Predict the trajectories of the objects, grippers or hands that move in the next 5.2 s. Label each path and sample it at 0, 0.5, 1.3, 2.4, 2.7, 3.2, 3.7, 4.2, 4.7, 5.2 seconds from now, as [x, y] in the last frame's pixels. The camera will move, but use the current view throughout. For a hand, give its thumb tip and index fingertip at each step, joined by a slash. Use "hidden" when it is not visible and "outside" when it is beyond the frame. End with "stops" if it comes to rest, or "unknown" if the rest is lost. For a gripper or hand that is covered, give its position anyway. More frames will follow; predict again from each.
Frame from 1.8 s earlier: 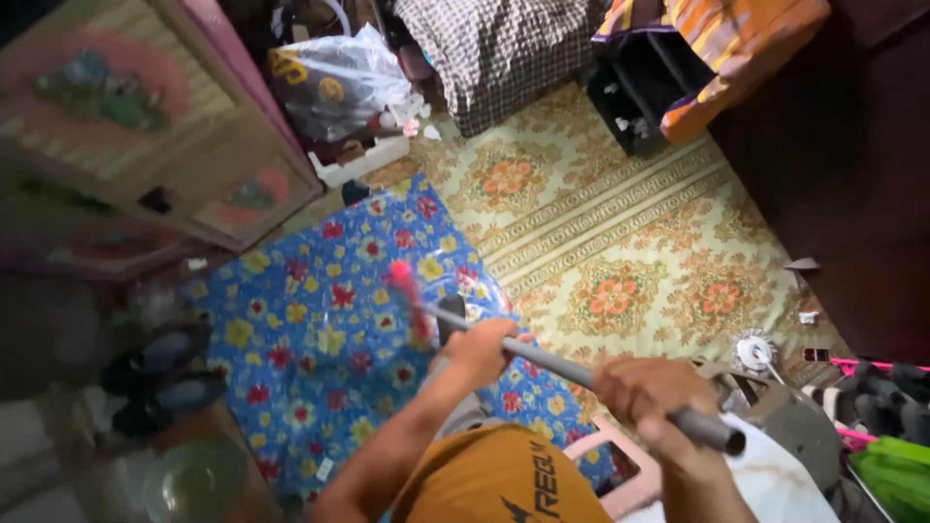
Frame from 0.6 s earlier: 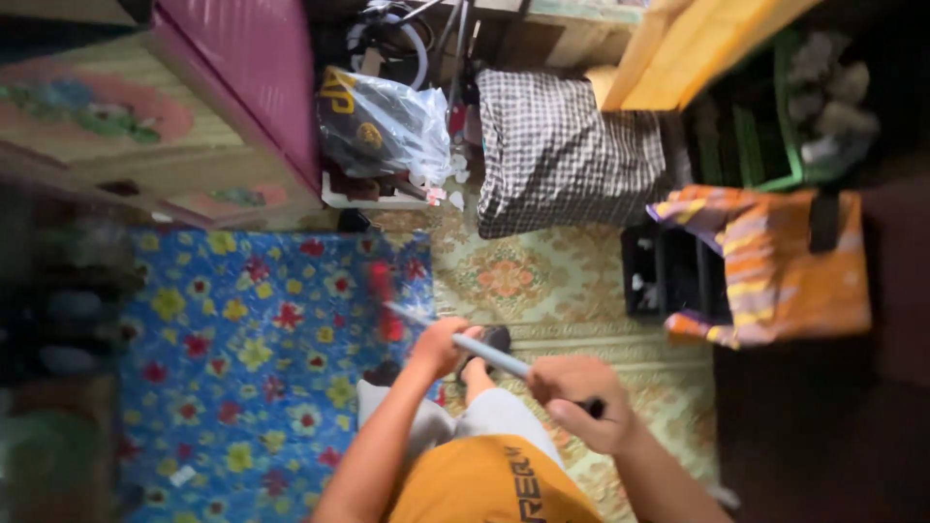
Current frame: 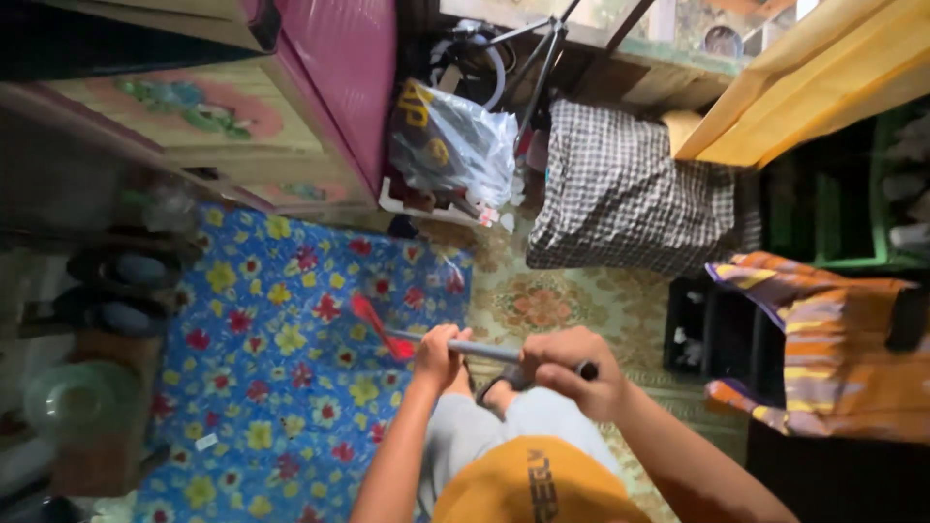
mop with grey handle and red head: [462, 347] [426, 333] [632, 232] [824, 323] [869, 227] [851, 170] [852, 139] [828, 158] [817, 167] [840, 121]
left hand: [466, 330]/[451, 345] [431, 325]/[418, 339] [594, 247]/[578, 262] [733, 338]/[723, 335] [786, 263]/[770, 268] [771, 222]/[758, 230] [766, 195]/[754, 201] [763, 197]/[747, 206] [757, 206]/[740, 219] [769, 177]/[755, 185]
right hand: [542, 372]/[555, 383] [460, 335]/[493, 344] [791, 193]/[801, 205] outside outside outside outside outside outside outside

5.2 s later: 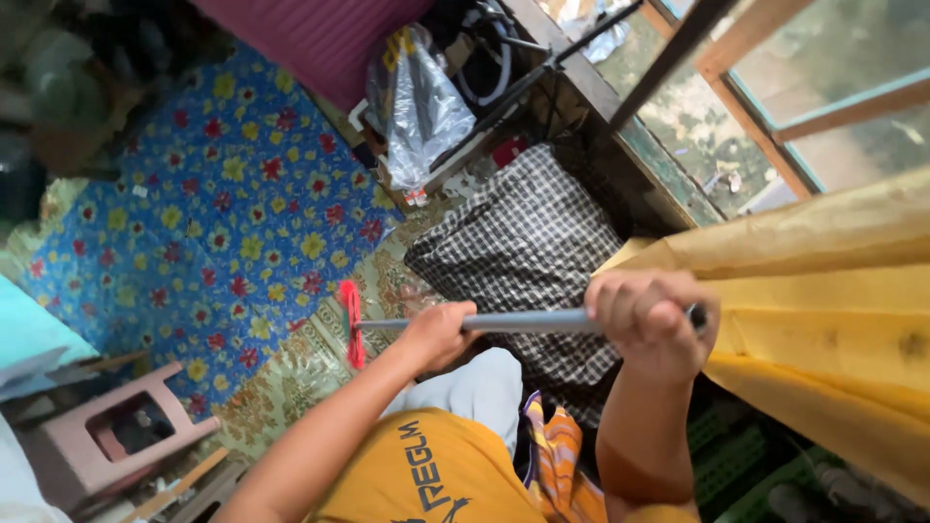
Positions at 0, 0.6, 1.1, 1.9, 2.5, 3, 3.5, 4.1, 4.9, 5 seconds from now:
mop with grey handle and red head: [487, 321] [475, 291] [315, 372] outside [49, 514] outside outside outside outside outside
left hand: [482, 333]/[469, 329] [457, 297]/[446, 294] [361, 355]/[355, 361] [136, 487]/[140, 470] unknown
right hand: [670, 312]/[658, 338] [599, 290]/[583, 306] [266, 373]/[312, 365] outside outside outside outside outside outside outside

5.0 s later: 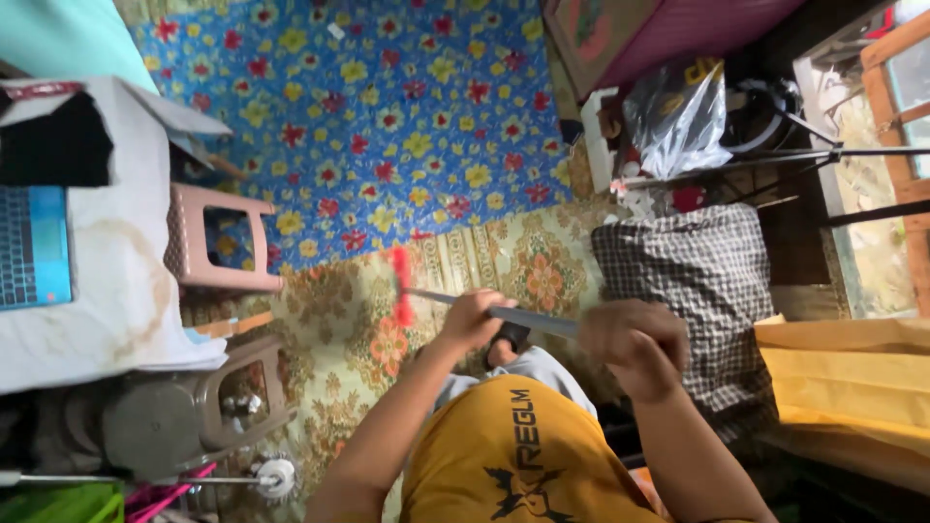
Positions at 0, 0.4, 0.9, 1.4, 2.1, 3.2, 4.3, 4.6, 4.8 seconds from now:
mop with grey handle and red head: [509, 314] [539, 272] [585, 187] [456, 179] [416, 145] [568, 306] outside outside outside
left hand: [510, 306]/[502, 311] [528, 277]/[525, 279] [573, 188]/[553, 212] [462, 199]/[467, 196] [441, 171]/[437, 183] [577, 288]/[556, 304] [403, 515]/[402, 514] outside outside
right hand: [633, 336]/[629, 367] [625, 263]/[612, 290] [753, 191]/[732, 214] [504, 156]/[521, 176] [471, 75]/[478, 113] [669, 380]/[672, 391] outside outside outside

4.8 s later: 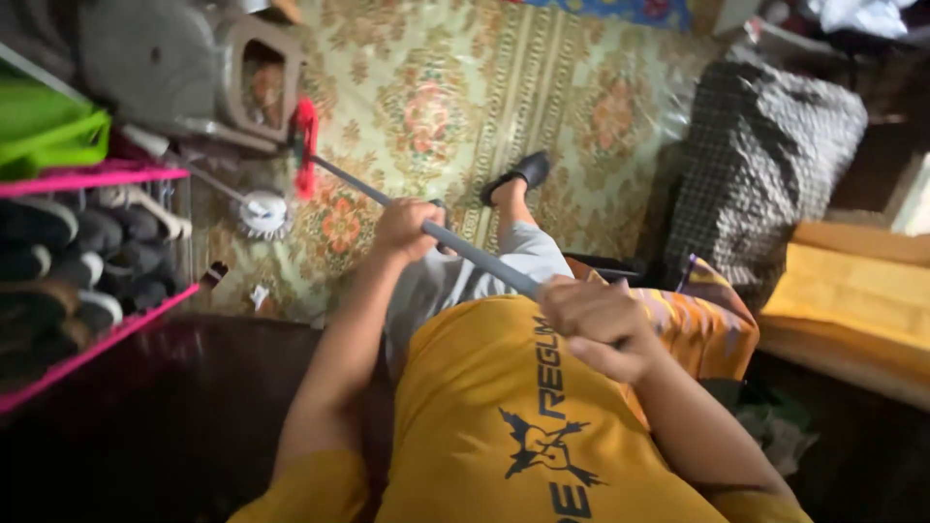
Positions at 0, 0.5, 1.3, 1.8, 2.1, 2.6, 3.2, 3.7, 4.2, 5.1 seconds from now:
mop with grey handle and red head: [448, 237] [611, 214] [744, 100] [784, 60] [665, 36] outside outside [524, 12] outside outside
left hand: [441, 233]/[434, 233] [592, 216]/[575, 216] [673, 129]/[660, 130] [712, 92]/[697, 95] [615, 66]/[607, 76] [607, 7]/[605, 12] outside [502, 54]/[489, 52] [535, 30]/[520, 28] outside
right hand: [574, 344]/[603, 349] [694, 333]/[709, 339] outside/[926, 157] outside [831, 37]/[821, 36] outside outside [593, 13]/[585, 67] outside outside

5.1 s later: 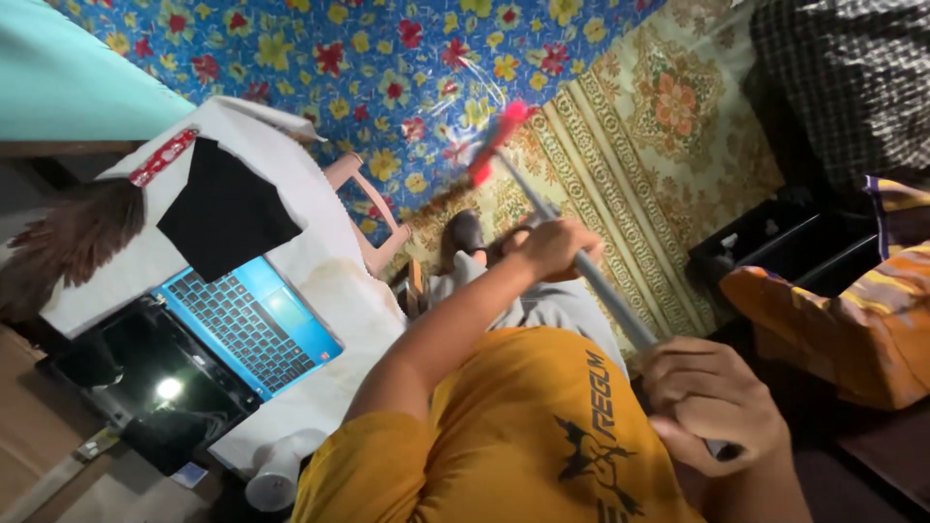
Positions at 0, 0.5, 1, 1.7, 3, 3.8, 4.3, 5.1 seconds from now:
mop with grey handle and red head: [584, 264] [581, 188] [574, 146] outside outside [553, 130] [664, 128] outside
left hand: [596, 258]/[584, 259] [561, 192]/[558, 189] [550, 162]/[541, 161] [541, 52]/[540, 51] outside [527, 131]/[514, 123] [633, 127]/[604, 127] outside
right hand: [647, 412]/[684, 419] [744, 283]/[776, 299] [720, 189]/[743, 203] outside outside [627, 212]/[618, 211] [833, 231]/[778, 238] outside

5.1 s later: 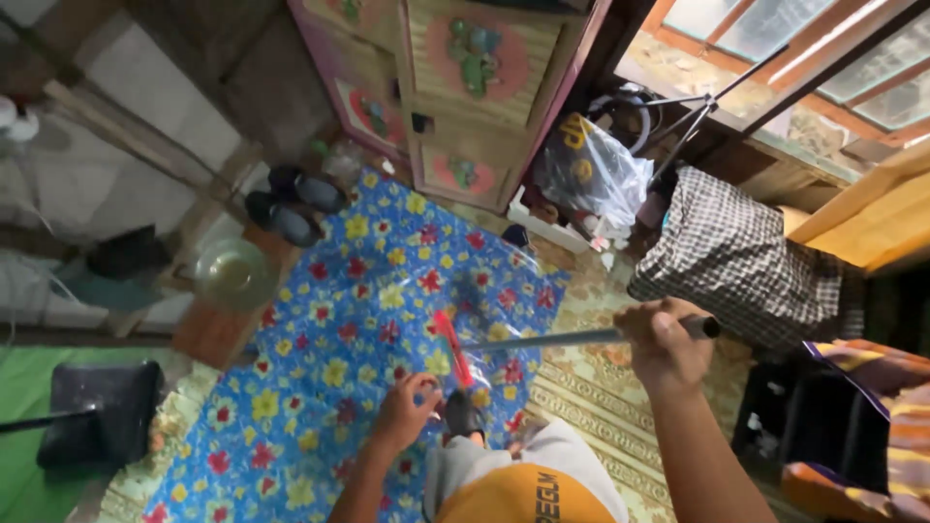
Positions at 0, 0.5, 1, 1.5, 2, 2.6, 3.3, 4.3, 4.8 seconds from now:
mop with grey handle and red head: [567, 338] [607, 208] [612, 135] [536, 72] [520, 86] [389, 271] [439, 253] [439, 347] [417, 488]
left hand: [438, 393]/[433, 382] [475, 191]/[469, 183] outside outside [406, 109]/[401, 109] [443, 142]/[444, 139] [421, 290]/[424, 279] [426, 353]/[426, 354] [401, 501]/[401, 483]
right hand: [663, 321]/[675, 340] [672, 198]/[674, 204] [664, 119]/[671, 137] [597, 59]/[599, 86] [536, 101]/[532, 136] [290, 308]/[281, 321] [421, 203]/[404, 207] [396, 440]/[382, 421] outside

